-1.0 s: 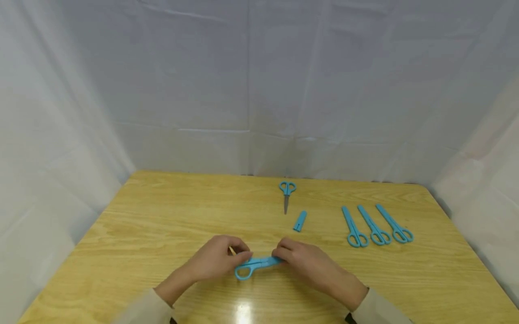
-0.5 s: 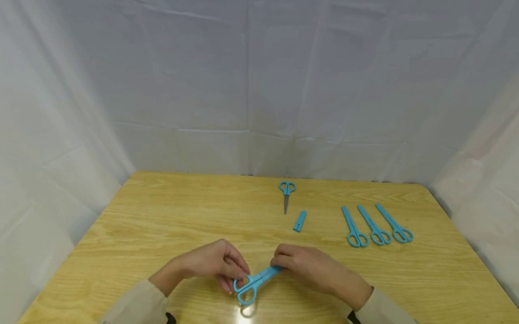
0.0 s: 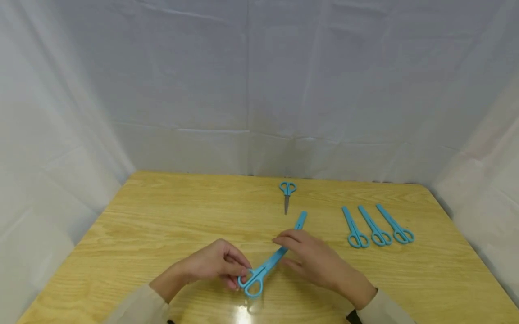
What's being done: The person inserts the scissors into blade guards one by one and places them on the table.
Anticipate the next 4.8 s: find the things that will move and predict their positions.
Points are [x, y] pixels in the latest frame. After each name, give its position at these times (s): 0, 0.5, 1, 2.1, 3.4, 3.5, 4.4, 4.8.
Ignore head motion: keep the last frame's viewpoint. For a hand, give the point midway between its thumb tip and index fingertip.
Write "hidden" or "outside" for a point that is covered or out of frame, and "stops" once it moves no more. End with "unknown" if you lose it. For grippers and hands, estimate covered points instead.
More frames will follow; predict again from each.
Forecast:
blue scissors with blade guard: [263, 270] [261, 254] [258, 246] [262, 274] [262, 278] [262, 278] [300, 248] [322, 229]
left hand: [243, 269] [243, 253] [242, 250] [244, 252] [237, 270] [238, 272] [241, 241] [241, 239]
right hand: [270, 250] [265, 258] [255, 258] [269, 275] [265, 284] [266, 285] [298, 257] [317, 239]

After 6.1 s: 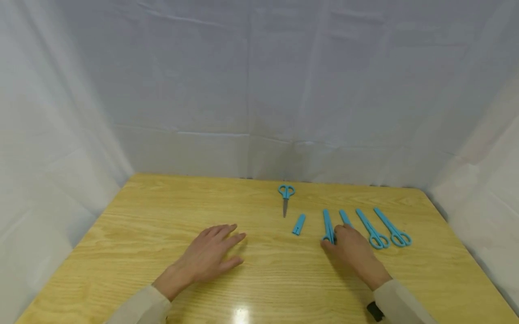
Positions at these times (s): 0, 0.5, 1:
left hand: [237, 244] [236, 240] [241, 227]
right hand: [320, 240] [320, 230] [309, 231]

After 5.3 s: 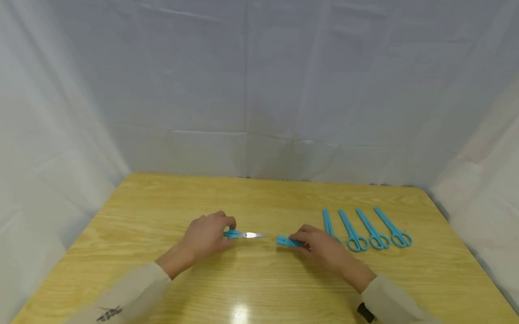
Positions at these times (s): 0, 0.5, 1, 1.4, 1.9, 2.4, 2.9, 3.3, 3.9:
blue-handled scissors: [239, 235] [241, 244] [241, 248] [242, 250] [247, 255] [248, 259] [249, 263] [251, 265] [252, 269]
blue blade guard: [289, 242] [286, 248] [285, 254] [281, 256] [272, 258] [271, 260] [270, 264] stops
left hand: [227, 235] [232, 243] [230, 247] [233, 248] [239, 253] [240, 257] [239, 262] [242, 265] [247, 254]
right hand: [285, 241] [281, 247] [281, 252] [276, 254] [269, 257] [269, 260] [268, 263] stops

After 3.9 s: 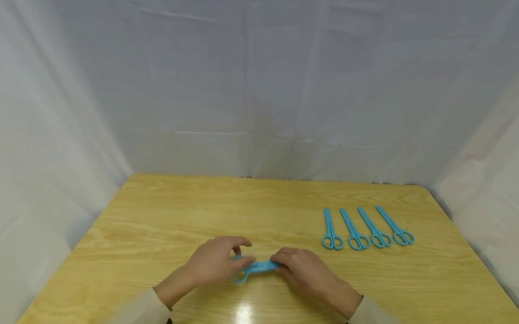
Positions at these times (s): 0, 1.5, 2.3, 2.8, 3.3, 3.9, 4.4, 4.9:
blue-handled scissors: [253, 267] [258, 250] [258, 279] [264, 293] [264, 278] [264, 289] [273, 275] [294, 243]
blue blade guard: [268, 265] [268, 230] [248, 262] [248, 282] [243, 275] [246, 285] [254, 269] [285, 227]
left hand: [247, 252] [243, 249] [244, 256] [239, 282] [237, 279] [239, 287] [237, 264] [212, 228]
right hand: [266, 262] [253, 259] [262, 277] [267, 283] [263, 280] [264, 290] [276, 279] [289, 249]

